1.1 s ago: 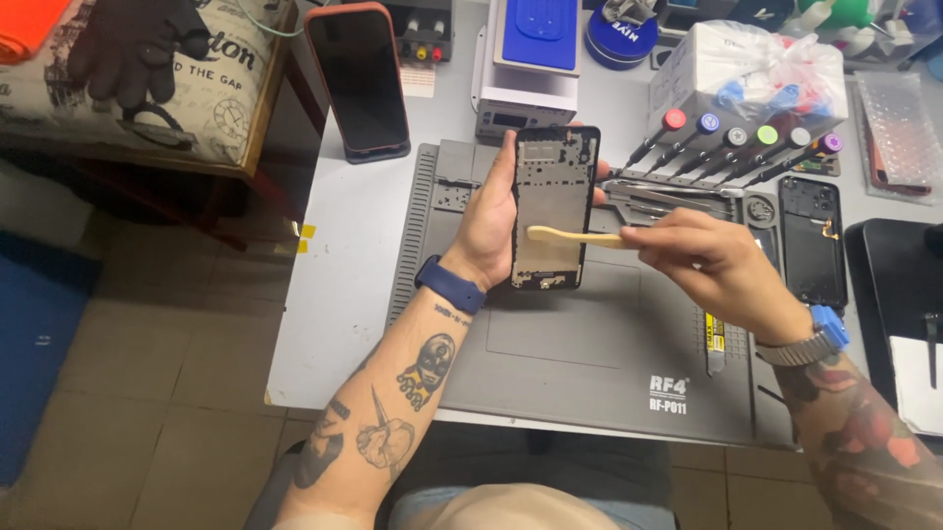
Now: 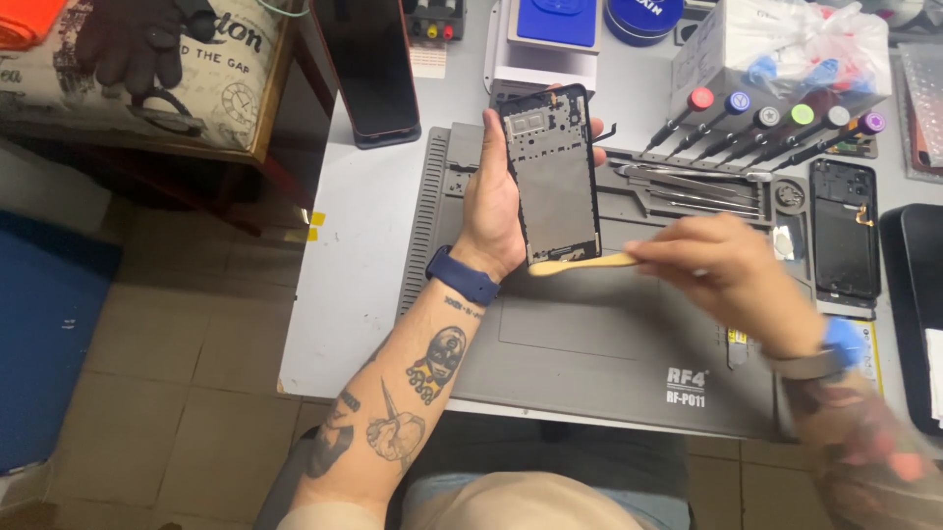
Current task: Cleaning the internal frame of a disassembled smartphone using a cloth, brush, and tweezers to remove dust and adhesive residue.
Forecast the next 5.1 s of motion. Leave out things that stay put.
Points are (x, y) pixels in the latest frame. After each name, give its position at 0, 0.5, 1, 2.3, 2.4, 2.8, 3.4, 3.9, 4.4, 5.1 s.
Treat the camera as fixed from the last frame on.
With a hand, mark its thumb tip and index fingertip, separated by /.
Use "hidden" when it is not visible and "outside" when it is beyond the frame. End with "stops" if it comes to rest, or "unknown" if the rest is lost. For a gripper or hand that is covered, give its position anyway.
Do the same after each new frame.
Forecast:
black smartphone internal frame: (553, 177) (546, 178) (565, 188) (599, 214) (600, 217) (608, 226) (668, 226) (723, 295) (639, 295) (591, 288)
bamboo toothbrush: (604, 262) (609, 262) (611, 241) (666, 223) (669, 226) (667, 237) (776, 215) (850, 265) (685, 247) (609, 229)
small blue circuit board with cable: hidden hidden hidden hidden hidden hidden hidden (603, 339) (631, 436) (588, 418)
left hand: (488, 108)/(576, 103) (481, 112)/(565, 104) (512, 117)/(587, 105) (572, 145)/(579, 129) (575, 151)/(575, 136) (579, 160)/(581, 149) (594, 306)/(590, 261) (563, 359)/(551, 285) (602, 407)/(621, 371) (536, 435)/(553, 375)
right hand: (643, 272)/(627, 253) (646, 273)/(636, 255) (663, 256)/(637, 232) (629, 250)/(630, 255) (632, 251)/(633, 256) (639, 259)/(638, 260) (729, 250)/(718, 256) (798, 289)/(786, 310) (692, 284)/(678, 283) (624, 275)/(636, 231)

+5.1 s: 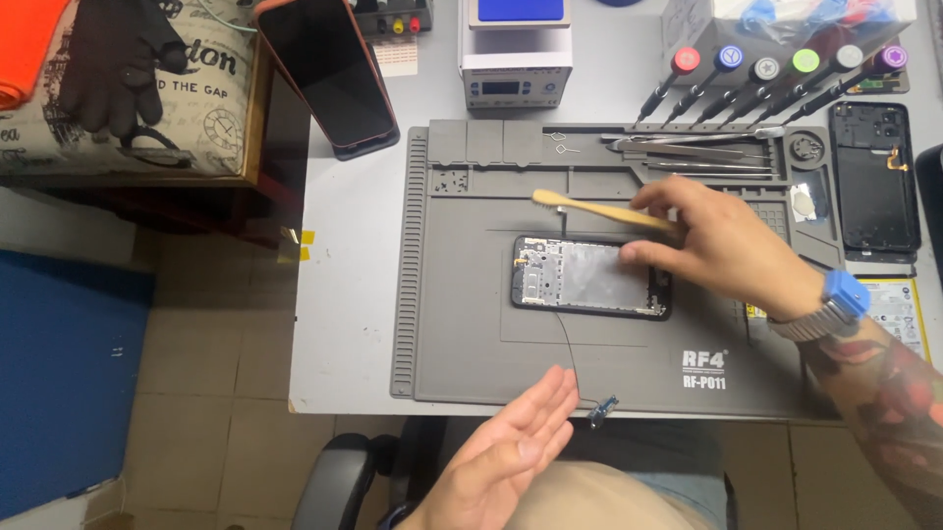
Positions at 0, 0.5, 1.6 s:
bamboo toothbrush: (607, 211) (689, 204) (608, 220)
left hand: (538, 442)/(558, 373) (522, 318)/(516, 227) (525, 320)/(527, 249)
right hand: (627, 257)/(636, 209) (727, 233)/(718, 213) (640, 228)/(641, 221)

